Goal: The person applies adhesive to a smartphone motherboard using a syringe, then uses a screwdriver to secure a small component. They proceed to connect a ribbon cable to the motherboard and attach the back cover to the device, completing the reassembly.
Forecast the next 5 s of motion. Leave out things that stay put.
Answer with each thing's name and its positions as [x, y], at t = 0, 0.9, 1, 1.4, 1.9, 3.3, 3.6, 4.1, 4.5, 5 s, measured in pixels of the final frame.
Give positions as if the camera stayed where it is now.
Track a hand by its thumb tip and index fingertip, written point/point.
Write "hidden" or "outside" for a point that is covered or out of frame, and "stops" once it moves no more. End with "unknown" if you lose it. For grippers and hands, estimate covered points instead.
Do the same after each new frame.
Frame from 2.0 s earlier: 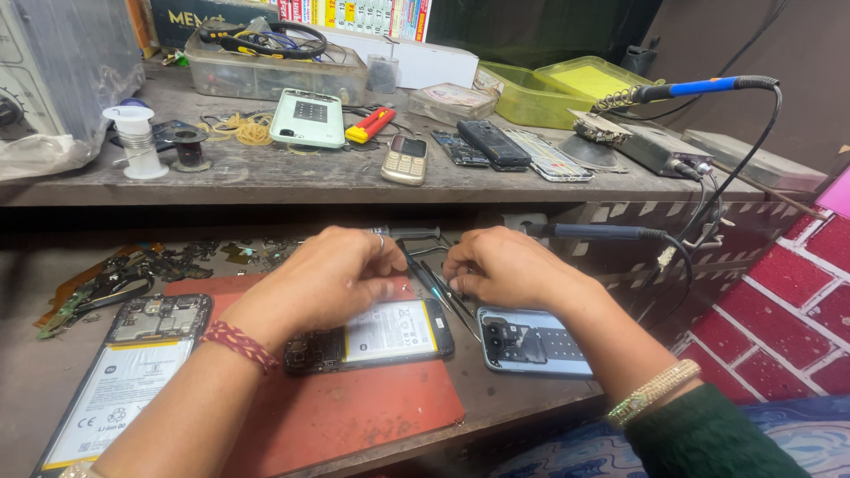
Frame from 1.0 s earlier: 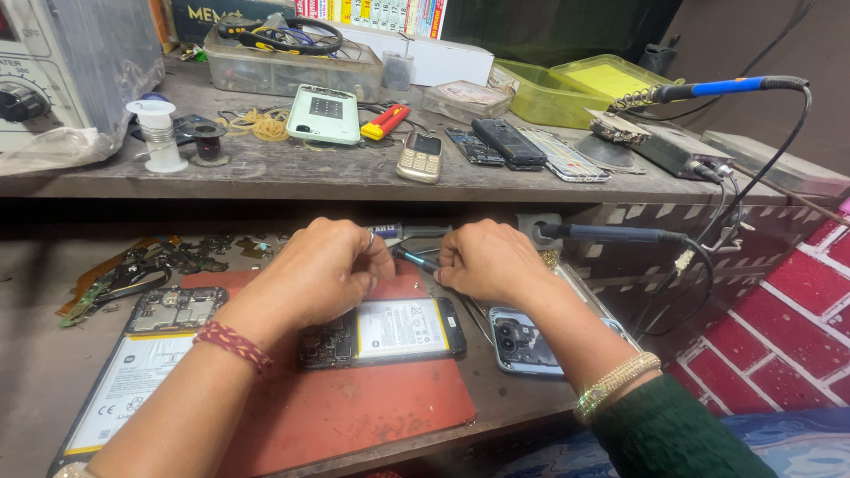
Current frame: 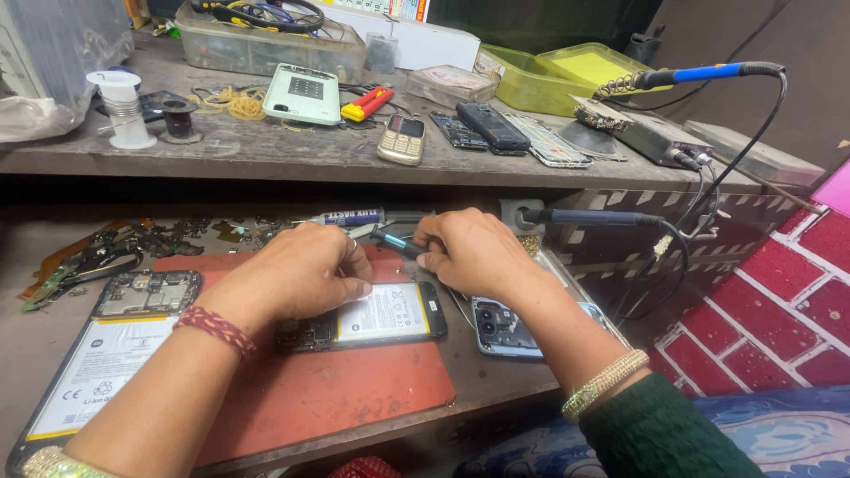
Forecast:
left hand: [355, 291]/[361, 282] [366, 303]/[361, 288] [368, 304]/[360, 290] [358, 280]/[367, 263] [372, 253]/[357, 249] [371, 257]/[376, 246] [372, 254]/[375, 243] [364, 253]/[371, 234] [356, 246]/[368, 224] [368, 231]/[344, 237]
right hand: [424, 264]/[424, 246] [423, 275]/[422, 258] [424, 274]/[421, 258] [420, 274]/[421, 257] [424, 270]/[419, 249] [411, 271]/[406, 248] [406, 267]/[400, 244] [409, 264]/[406, 243] [416, 262]/[411, 243] [412, 261]/[402, 240]

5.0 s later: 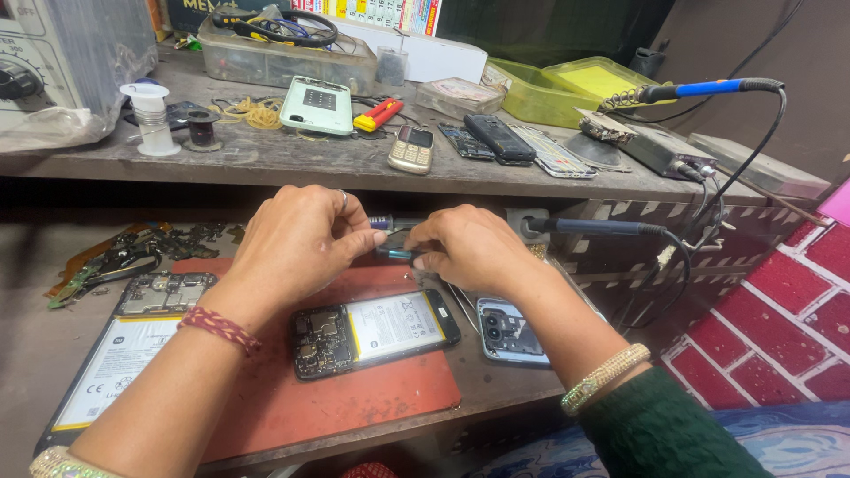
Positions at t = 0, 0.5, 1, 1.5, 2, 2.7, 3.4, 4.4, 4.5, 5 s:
blue and black precision screwdriver: [401, 254] [391, 265] [386, 267] [391, 268] [389, 270] [389, 218] [365, 233] [371, 241] [369, 243] [365, 237]
left hand: [379, 239]/[355, 245] [336, 239]/[356, 237] [346, 253]/[354, 243] [346, 249]/[364, 234] [306, 259]/[339, 246] [332, 270]/[345, 258] [283, 273]/[316, 258] [309, 282]/[330, 266] [300, 275]/[332, 263] [323, 278]/[332, 272]
right hand: [421, 269]/[411, 249] [409, 274]/[395, 257] [412, 272]/[397, 258] [412, 252]/[417, 244] [413, 278]/[397, 259] [408, 233]/[401, 215] [374, 250]/[367, 230] [382, 256]/[372, 239] [385, 261]/[375, 244] [375, 256]/[371, 236]

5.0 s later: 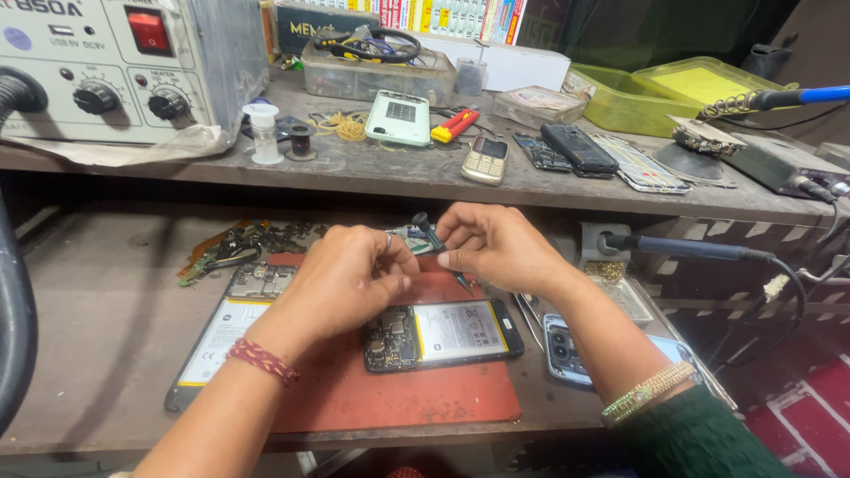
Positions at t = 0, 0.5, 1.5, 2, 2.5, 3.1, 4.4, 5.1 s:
blue and black precision screwdriver: [437, 244] [426, 263] [425, 282] [424, 285] [411, 283] [421, 286] stops
left hand: [398, 279]/[406, 274] [404, 281]/[405, 276] [388, 310]/[392, 302] [385, 306]/[394, 296] [371, 301]/[392, 292] [369, 316]/[396, 302] [371, 319]/[404, 295] [382, 321]/[412, 300]
right hand: [445, 263]/[443, 244] [439, 269]/[428, 255] [447, 291]/[433, 266] [444, 294]/[436, 269] [439, 293]/[425, 279] [433, 306]/[415, 298] [439, 310]/[421, 297] [453, 335]/[428, 305]

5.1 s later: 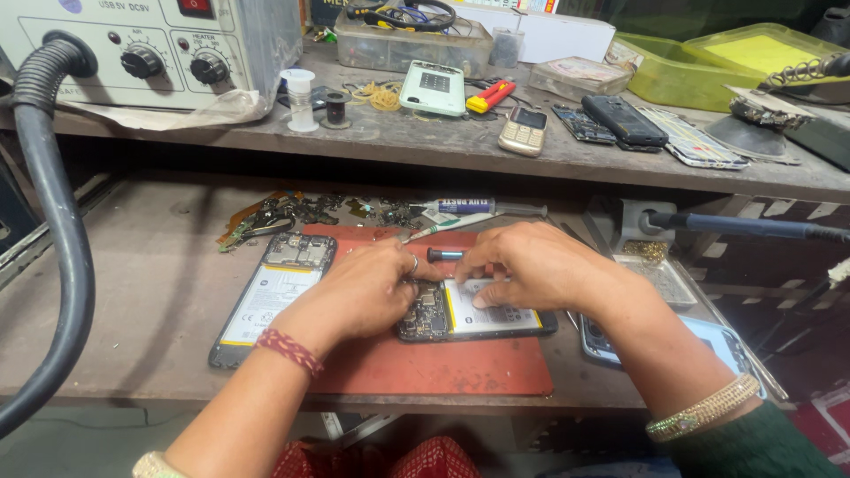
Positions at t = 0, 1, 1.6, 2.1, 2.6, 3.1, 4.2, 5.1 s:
left hand: [409, 293]/[439, 274] [424, 302]/[439, 280] [428, 291]/[436, 264] [422, 300]/[442, 274] [417, 300]/[444, 286] [404, 291]/[440, 282] [379, 284]/[434, 272] [415, 293]/[414, 298]
right hand: [481, 308]/[456, 278] [486, 305]/[465, 275] [508, 273]/[487, 260] [498, 322]/[472, 284] [496, 325]/[470, 279] [500, 326]/[469, 282] [501, 325]/[470, 278] [492, 323]/[473, 279]

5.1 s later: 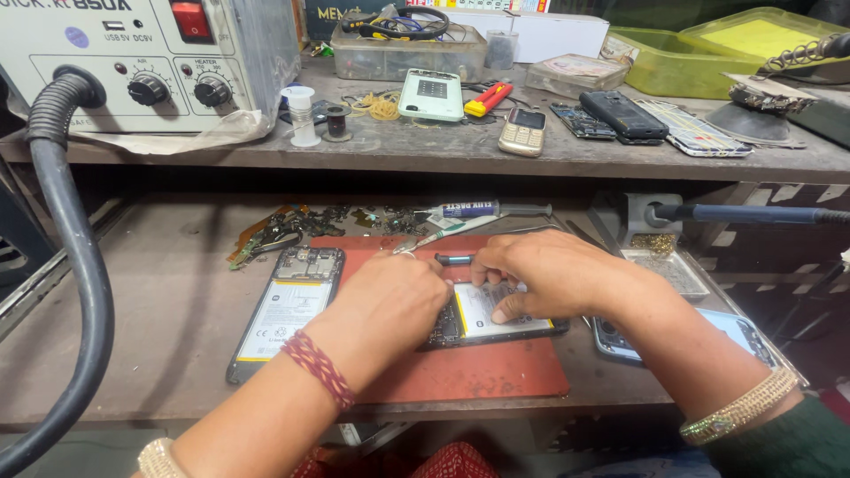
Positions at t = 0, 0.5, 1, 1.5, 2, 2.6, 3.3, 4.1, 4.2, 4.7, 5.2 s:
tiny phone component: hidden hidden hidden hidden hidden [375, 303] [396, 286] [404, 271] [405, 272] [404, 268] hidden
left hand: [423, 299]/[422, 303] [395, 281]/[445, 259] [403, 256]/[413, 237] [368, 255]/[376, 246] [347, 318]/[355, 304] [356, 301]/[360, 298] [383, 287]/[377, 286] [394, 273]/[384, 274] [393, 275]/[387, 273] [393, 275]/[388, 271] [324, 232]/[334, 222]
right hand: [502, 325]/[480, 281] [499, 323]/[480, 282] [479, 263]/[466, 242] [444, 281]/[435, 263] [413, 283]/[409, 270] [415, 290]/[403, 273] [412, 294]/[397, 277] [414, 274]/[405, 261] [412, 277]/[406, 264] [416, 270]/[405, 261] [391, 239]/[373, 240]

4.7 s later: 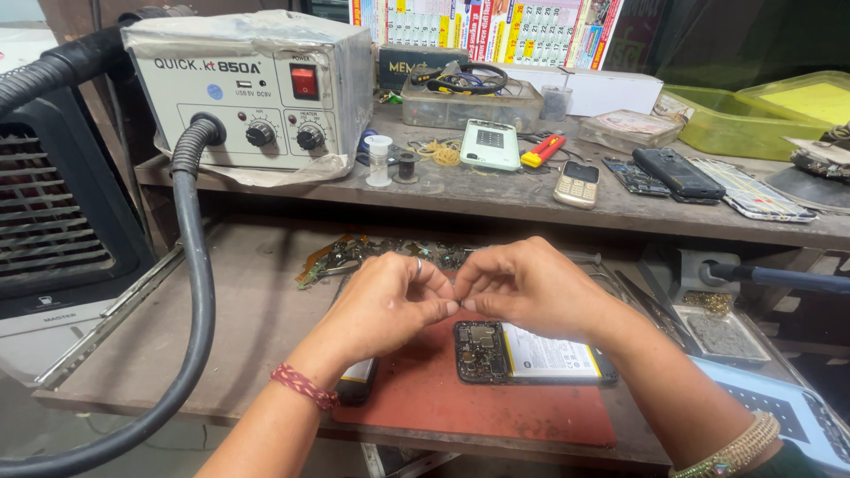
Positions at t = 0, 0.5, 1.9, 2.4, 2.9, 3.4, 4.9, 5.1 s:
opened smartphone with silver shields: [359, 369] [359, 369] [383, 352] [370, 362] [365, 361] [367, 364] stops
tiny phone component: [460, 304] hidden [448, 283] [449, 304] [437, 313] [430, 311] [419, 323] [421, 324]
left hand: [449, 309]/[443, 305] [390, 264]/[398, 255] [424, 359]/[422, 266] [400, 386]/[427, 287] [398, 316]/[404, 301] [419, 316]/[416, 312] [388, 324]/[402, 318] [378, 327]/[410, 322]
right hand: [471, 307]/[461, 298] [451, 276]/[434, 275] [455, 283]/[448, 276] [460, 313]/[450, 300] [445, 318]/[435, 305] [438, 312]/[428, 302] [435, 322]/[427, 314] [435, 323]/[427, 315]

